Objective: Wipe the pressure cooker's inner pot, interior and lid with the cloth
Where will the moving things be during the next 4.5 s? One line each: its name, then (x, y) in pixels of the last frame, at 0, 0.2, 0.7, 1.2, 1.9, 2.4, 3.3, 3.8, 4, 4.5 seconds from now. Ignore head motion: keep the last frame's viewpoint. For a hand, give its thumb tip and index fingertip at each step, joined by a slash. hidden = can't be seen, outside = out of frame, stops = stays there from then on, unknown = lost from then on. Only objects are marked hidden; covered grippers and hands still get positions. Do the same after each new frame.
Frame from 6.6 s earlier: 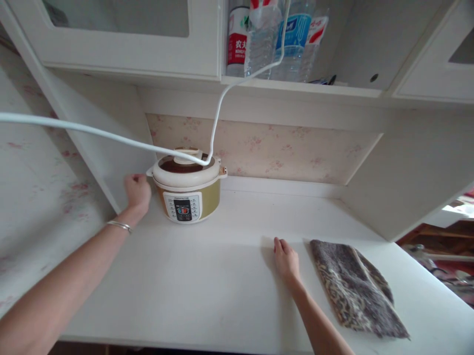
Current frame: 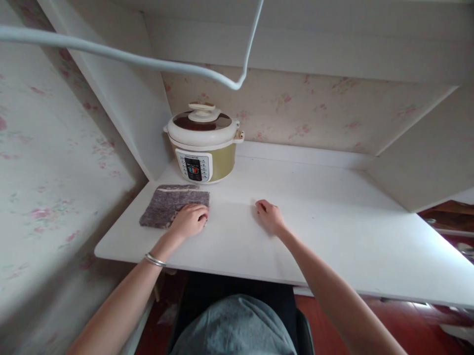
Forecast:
left hand: (205, 216)/(211, 219) (220, 211)/(225, 216) (250, 207)/(247, 208) (254, 210)/(249, 215) (249, 208)/(248, 213) (244, 212)/(250, 207) (244, 216)/(252, 207) (243, 216)/(252, 213) (243, 215)/(252, 213) (243, 216)/(248, 216)
right hand: (257, 204)/(253, 205) (257, 206)/(257, 212) (266, 208)/(259, 203) (266, 210)/(258, 206) (267, 210)/(258, 206) (266, 210)/(258, 206) (265, 209)/(257, 207) (259, 208)/(258, 206) stops

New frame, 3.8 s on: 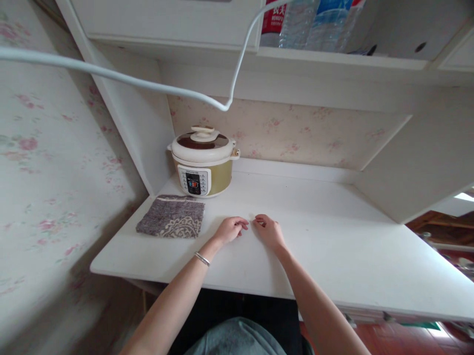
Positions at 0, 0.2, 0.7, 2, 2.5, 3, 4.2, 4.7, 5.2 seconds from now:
right hand: (256, 221)/(254, 219) (255, 220)/(253, 221) (256, 220)/(253, 221) (260, 219)/(255, 218) (260, 218)/(255, 218) (260, 218)/(255, 218) (259, 219)/(254, 218) (260, 210)/(256, 209) (236, 149)/(235, 153)

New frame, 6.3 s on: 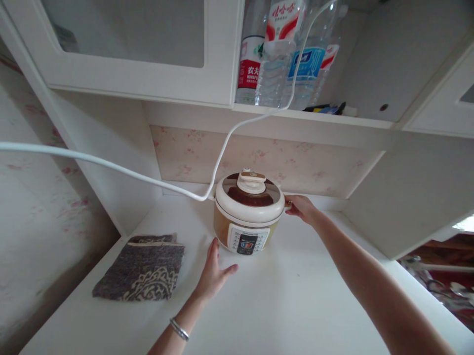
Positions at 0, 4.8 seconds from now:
gold and white pressure cooker body: (247, 231) (253, 218)
white and brown cooker lid: (250, 194) (313, 223)
left hand: (234, 261)/(218, 238) (233, 237)/(228, 220)
right hand: (282, 199)/(282, 200) (313, 232)/(316, 228)

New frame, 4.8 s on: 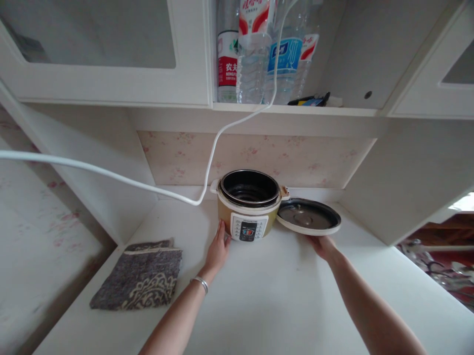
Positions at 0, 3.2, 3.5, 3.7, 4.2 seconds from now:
gray patterned cloth: (141, 276) (141, 276) (146, 279) (143, 281) (167, 337)
black and gold inner pot: (250, 188) (179, 221) (176, 223) (173, 224) (173, 227)
left hand: (229, 238)/(223, 221) (156, 227)/(150, 228) (154, 228)/(148, 230) (151, 228)/(145, 229) (151, 235)/(148, 232)
right hand: (309, 226)/(312, 222) (165, 276)/(162, 271) (108, 326)/(119, 292) (128, 308)/(124, 292) outside

